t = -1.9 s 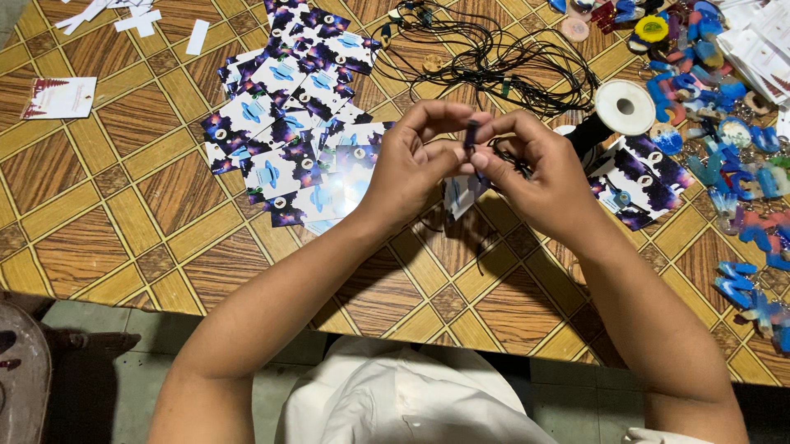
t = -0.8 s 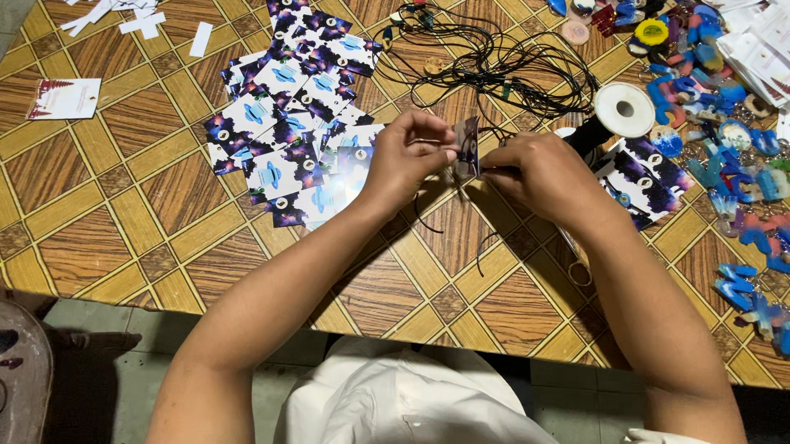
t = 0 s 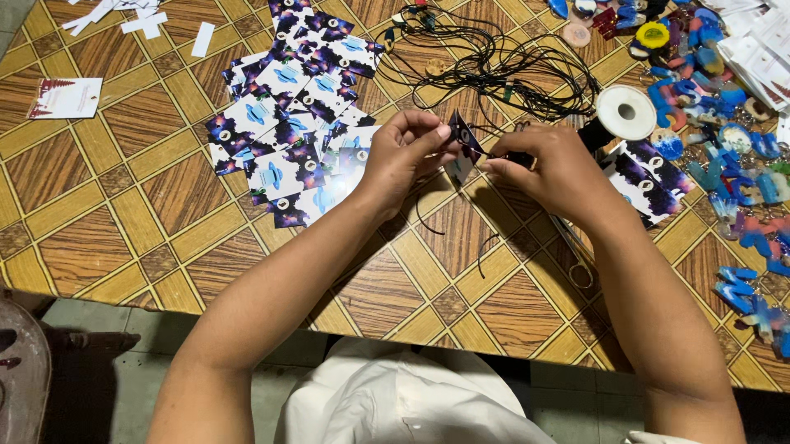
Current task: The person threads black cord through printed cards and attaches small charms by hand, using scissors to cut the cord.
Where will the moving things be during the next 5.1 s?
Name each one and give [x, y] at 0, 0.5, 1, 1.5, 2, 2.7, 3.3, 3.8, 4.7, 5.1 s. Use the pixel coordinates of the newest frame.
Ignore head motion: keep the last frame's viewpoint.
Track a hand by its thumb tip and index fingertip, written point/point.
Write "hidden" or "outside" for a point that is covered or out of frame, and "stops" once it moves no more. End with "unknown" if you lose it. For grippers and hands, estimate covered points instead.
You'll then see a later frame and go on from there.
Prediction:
galaxy-print card with white back: [462, 146] [472, 153] [477, 153] [468, 153] [465, 152] [450, 147] [471, 192] [474, 198] [477, 203] [477, 207]
black cord necklace with charm: [509, 155] [508, 159] [506, 164] [511, 159] [503, 156] [500, 156] [499, 157] [499, 153] [494, 156] [489, 163]
left hand: [445, 131]/[436, 123] [449, 167]/[456, 140] [466, 173]/[466, 159] [453, 160]/[454, 138] [449, 164]/[451, 140] [446, 157]/[459, 155] [484, 200]/[472, 157] [488, 172]/[480, 171] [483, 168]/[473, 175] [480, 171]/[472, 169]
right hand: [485, 163]/[487, 158] [489, 176]/[496, 169] [485, 177]/[489, 171] [487, 174]/[492, 169] [485, 166]/[479, 156] [482, 168]/[474, 145] [519, 126]/[475, 138] [513, 132]/[480, 128] [498, 135]/[480, 116] [491, 162]/[460, 146]

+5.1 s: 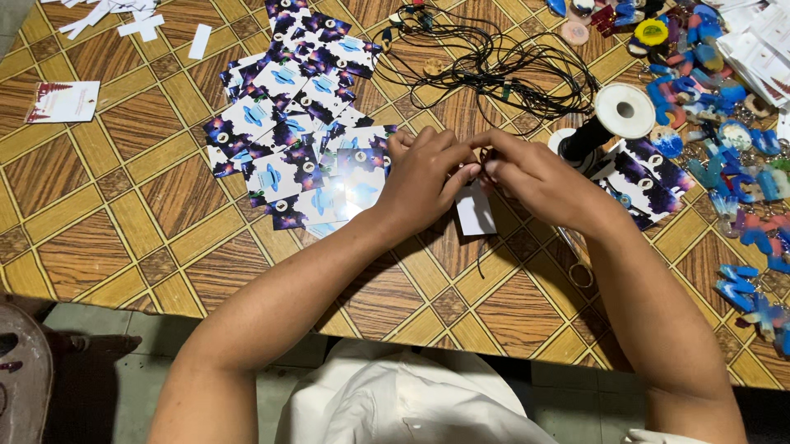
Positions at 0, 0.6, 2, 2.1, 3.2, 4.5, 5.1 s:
galaxy-print card with white back: [474, 207] [467, 221] [460, 224] [461, 233] [487, 234] [452, 245] [460, 246]
black cord necklace with charm: [485, 163] [491, 178] [485, 163] [490, 163] [520, 152] [492, 178] [508, 194]
left hand: [477, 171]/[469, 170] [484, 189]/[502, 153] [468, 205]/[477, 164] [461, 201]/[474, 182] [488, 190]/[492, 183] [488, 202]/[496, 152] [482, 181]/[483, 162]
right hand: [488, 162]/[457, 147] [513, 185]/[478, 124] [499, 162]/[492, 151] [503, 161]/[496, 151] [527, 152]/[542, 138] [501, 174]/[504, 157] [518, 190]/[511, 170]

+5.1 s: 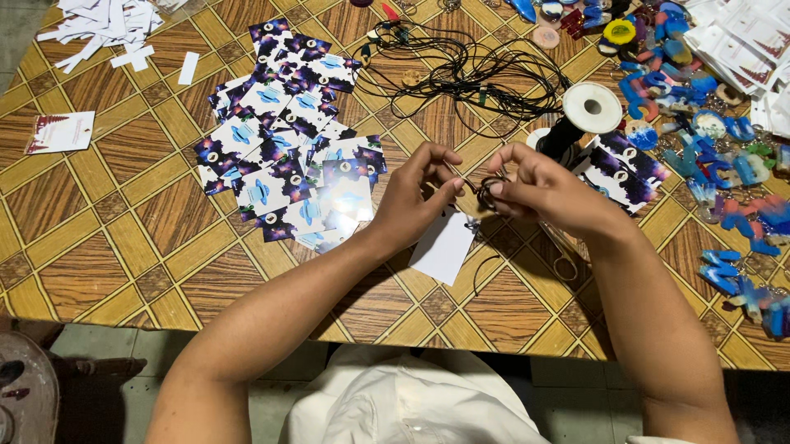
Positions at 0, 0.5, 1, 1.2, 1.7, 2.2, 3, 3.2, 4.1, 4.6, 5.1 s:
galaxy-print card with white back: [443, 245] [440, 239] [434, 237] [435, 238] [436, 235] [435, 235] [438, 242] [437, 244] [432, 233] stops
black cord necklace with charm: [486, 192] [491, 191] [475, 201] [474, 199] [481, 193] [482, 194] [482, 220] [483, 220] [465, 201] [461, 185] [465, 185]
left hand: [460, 181]/[459, 163] [455, 176]/[462, 174] [460, 181]/[467, 176] [460, 182]/[471, 176] [451, 187]/[472, 169] [461, 188]/[470, 176] [464, 228]/[505, 209] [470, 223]/[492, 219] [460, 187]/[463, 182] [456, 181]/[458, 172] [457, 182]/[457, 173]
right hand: [495, 189]/[488, 170] [491, 198]/[495, 183] [477, 204]/[474, 211] [479, 201]/[474, 205] [495, 200]/[478, 173] [491, 204]/[474, 176] [487, 214]/[474, 191] [488, 218]/[470, 198] [494, 166]/[495, 159] [453, 201]/[462, 192] [456, 194]/[466, 188]

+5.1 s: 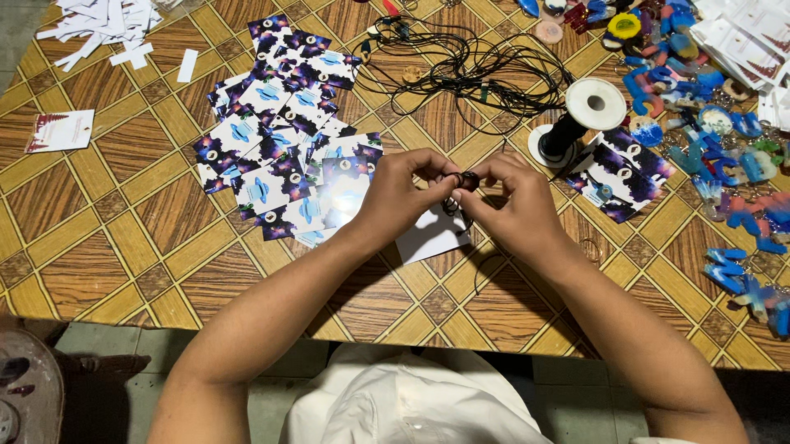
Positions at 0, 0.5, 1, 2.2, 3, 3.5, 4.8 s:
black cord necklace with charm: [465, 184] [466, 190] [466, 184] [454, 190] [459, 186] [471, 166] [456, 182]
left hand: [457, 180]/[457, 171] [455, 182]/[455, 172] [459, 185]/[460, 154] [458, 190]/[460, 191] [449, 183]/[453, 174] [441, 175]/[446, 168] [440, 201]/[442, 186]
right hand: [456, 193]/[466, 187] [478, 189]/[467, 190] [477, 170]/[476, 196] [458, 201]/[469, 200] [448, 201]/[450, 207] [464, 177]/[463, 188] [467, 187]/[459, 177]

